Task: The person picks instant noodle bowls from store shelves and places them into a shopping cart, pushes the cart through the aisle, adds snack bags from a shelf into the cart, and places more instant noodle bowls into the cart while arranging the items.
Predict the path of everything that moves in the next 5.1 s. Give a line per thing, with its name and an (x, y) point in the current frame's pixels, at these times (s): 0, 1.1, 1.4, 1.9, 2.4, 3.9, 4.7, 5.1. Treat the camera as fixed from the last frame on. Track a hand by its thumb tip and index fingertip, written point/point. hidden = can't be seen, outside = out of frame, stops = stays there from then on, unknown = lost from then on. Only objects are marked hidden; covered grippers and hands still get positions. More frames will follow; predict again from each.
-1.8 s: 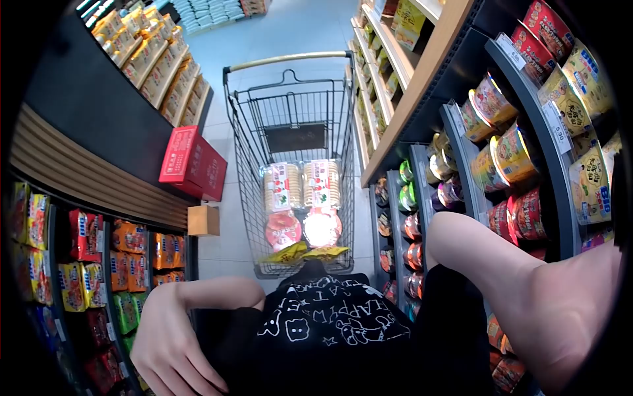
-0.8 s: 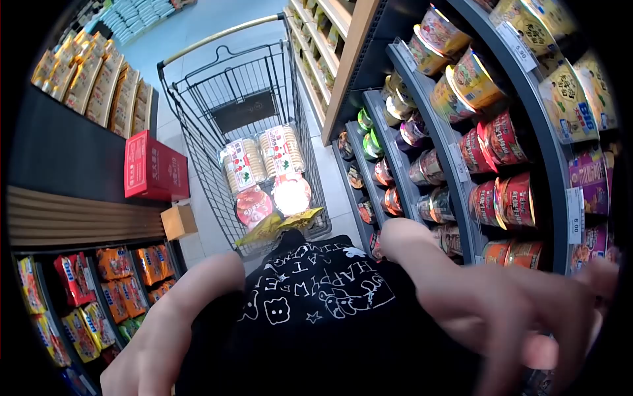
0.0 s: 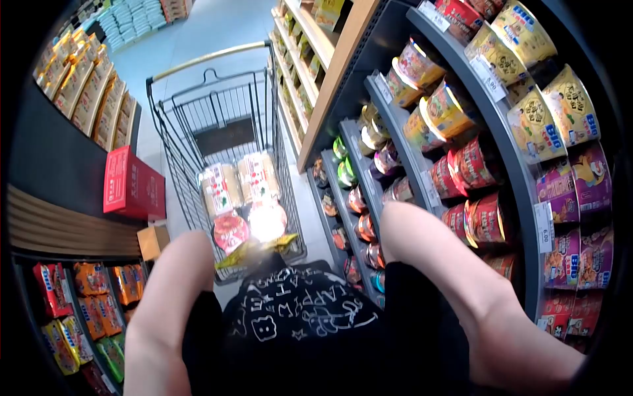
yellow instant noodle bowl: (450, 107) (450, 107) (452, 109) (453, 110) (364, 139) (222, 232) stops
yellow instant noodle bowl: (421, 62) (421, 62) (421, 62) (421, 62) (421, 62) (421, 62) (410, 69) (374, 100)

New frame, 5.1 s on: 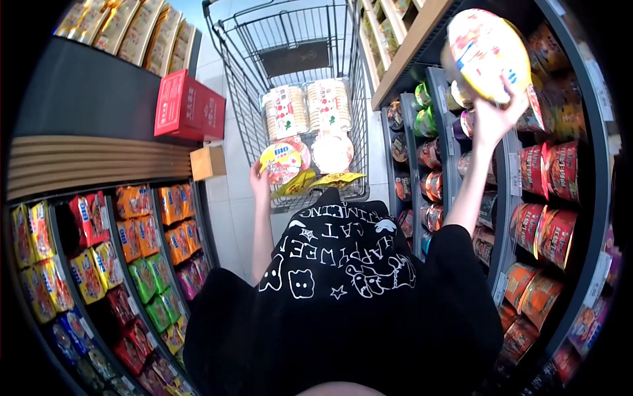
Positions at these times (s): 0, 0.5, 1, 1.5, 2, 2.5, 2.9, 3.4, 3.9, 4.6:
yellow instant noodle bowl: (487, 55) (338, 154) (324, 155) (321, 154) (285, 133) (273, 154) stops
red instant noodle bowl: (562, 168) (562, 168) (562, 168) (562, 168) (562, 168) (562, 168) (562, 168) (562, 168) (413, 123) (324, 139)
left hand: (265, 167)/(256, 161) (289, 161)/(294, 144) (280, 172)/(287, 145) (279, 168)/(285, 146) (272, 139)/(261, 138) (258, 167)/(262, 163) (259, 172)/(262, 168) (260, 177)/(250, 175) (306, 155)/(309, 135) (303, 153)/(315, 148)
right hand: (474, 86)/(503, 77) (351, 188)/(362, 162) (346, 186)/(350, 161) (343, 185)/(348, 155) (365, 179)/(382, 146) (398, 180)/(421, 158) (533, 173)/(559, 202) (563, 149)/(578, 206) (390, 151)/(449, 135) unknown

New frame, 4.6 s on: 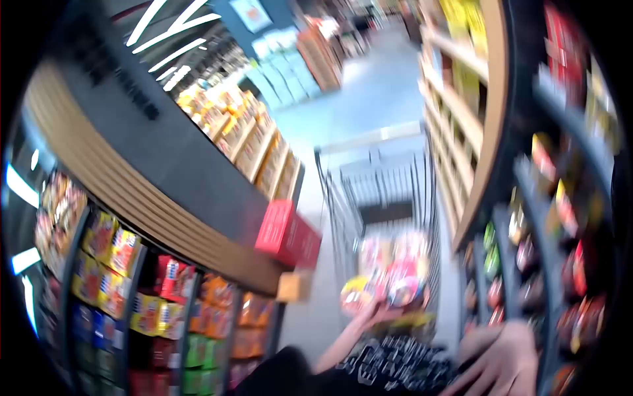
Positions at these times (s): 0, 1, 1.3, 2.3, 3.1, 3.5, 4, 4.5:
red instant noodle bowl: (404, 284) (411, 291) (412, 290) (414, 293) (414, 293) (414, 293) hidden hidden
red instant noodle bowl: (586, 322) (586, 322) (586, 322) (586, 322) (588, 300) (445, 290) (419, 295) (416, 292)
left hand: (386, 294)/(396, 291) (413, 292)/(413, 289) (415, 299)/(417, 296) (407, 321)/(408, 320) (392, 319)/(393, 311) (402, 296)/(413, 295) (406, 300)/(403, 288) (407, 298)/(411, 295)
right hand: (553, 350)/(509, 300) (415, 330)/(417, 319) (418, 333)/(418, 321) (525, 279)/(541, 270) unknown

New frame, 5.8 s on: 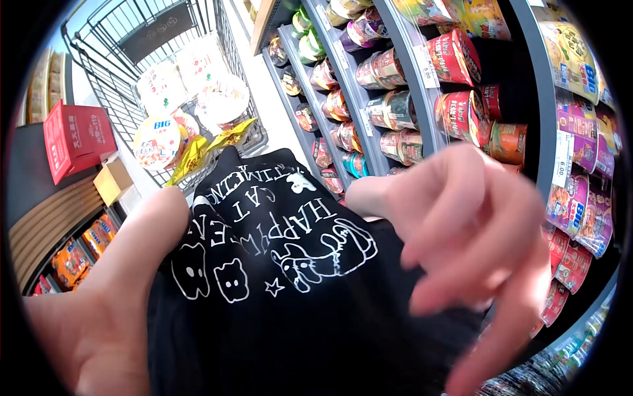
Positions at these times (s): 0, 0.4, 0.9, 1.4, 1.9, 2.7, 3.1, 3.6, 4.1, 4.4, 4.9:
wire shopping cart: (170, 64) (170, 64) (170, 64) (170, 64) (170, 64) (170, 64) (163, 57) (170, 56) (175, 67) (183, 84) (194, 115)

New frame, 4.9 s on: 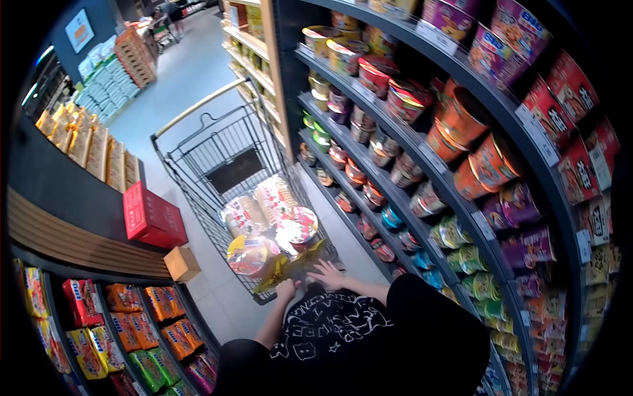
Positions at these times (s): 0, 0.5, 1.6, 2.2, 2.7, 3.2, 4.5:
wire shopping cart: (245, 193) (252, 202) (257, 210) stops
red instant noodle bowl: hidden hidden hidden (299, 248) (299, 248) (298, 242) (250, 242)
red instant noodle bowl: (297, 227) (297, 227) (297, 227) (318, 238) (317, 243) stops
orange instant noodle bowl: (463, 116) (463, 116) (333, 208) (261, 209) (288, 206) stops
left hand: (300, 282)/(293, 287) (309, 296)/(306, 297) (287, 264)/(294, 255) (259, 221)/(250, 217) (287, 213)/(277, 214) (295, 224)/(296, 227) (243, 246)/(241, 245)
right hand: (325, 287)/(307, 273) (374, 208)/(383, 190) (335, 237)/(356, 197) (313, 270)/(308, 232) (333, 261)/(342, 245) (329, 253)/(335, 248) (315, 253)/(326, 248)

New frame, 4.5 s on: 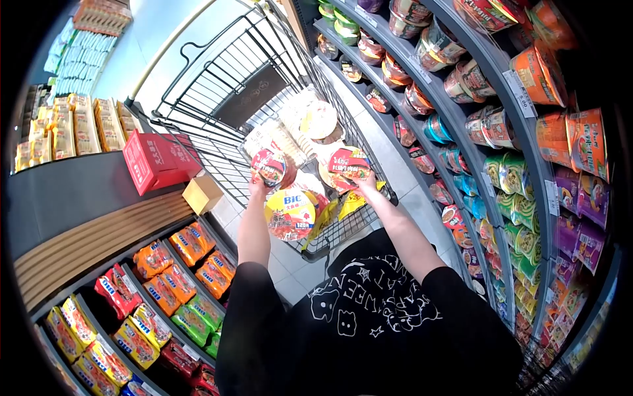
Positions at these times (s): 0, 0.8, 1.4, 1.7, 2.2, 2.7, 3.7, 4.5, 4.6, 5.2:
red instant noodle bowl: (348, 167) (322, 175) (239, 136) (245, 143) stops
orange instant noodle bowl: (587, 142) (587, 142) (587, 142) (587, 142) (587, 142) (587, 142) (400, 169) (335, 146) (335, 144) (325, 132)
left hand: (263, 175)/(260, 173) (305, 177)/(292, 164) (236, 144)/(234, 148) (242, 147)/(248, 149) (245, 153)/(247, 154) (340, 192)/(336, 181) (368, 203)/(364, 180) (338, 152)/(333, 153) (337, 149)/(330, 149) (325, 137)/(323, 140)
right hand: (351, 179)/(363, 169) (339, 180)/(339, 169) (359, 218)/(359, 204) (364, 222)/(364, 210) (362, 217)/(362, 204) (533, 152)/(557, 154) (399, 205)/(435, 177) (375, 186)/(373, 160) stops

